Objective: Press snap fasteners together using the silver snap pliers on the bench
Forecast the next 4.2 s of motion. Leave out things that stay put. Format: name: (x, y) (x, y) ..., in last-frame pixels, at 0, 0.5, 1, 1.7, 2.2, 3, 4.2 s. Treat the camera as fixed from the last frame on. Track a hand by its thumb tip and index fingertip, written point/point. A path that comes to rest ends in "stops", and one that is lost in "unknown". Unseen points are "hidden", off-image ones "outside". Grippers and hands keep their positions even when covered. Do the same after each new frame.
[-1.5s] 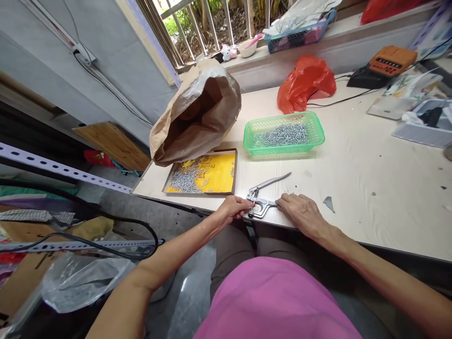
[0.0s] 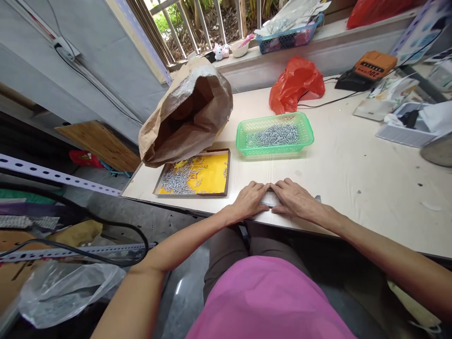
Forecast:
silver snap pliers: (269, 199) (271, 200) (253, 201) (246, 208) (245, 204) (251, 204) (256, 201)
left hand: (269, 208)/(270, 190) (271, 203)/(267, 198) (277, 218)/(281, 208) (241, 222)/(243, 219) (197, 171)/(200, 175) (247, 206)/(241, 213) (254, 208)/(251, 199)
right hand: (274, 208)/(272, 190) (275, 201)/(279, 201) (276, 188)/(274, 184) (235, 208)/(238, 211) (264, 143)/(263, 141) (270, 209)/(270, 212) (267, 207)/(260, 190)

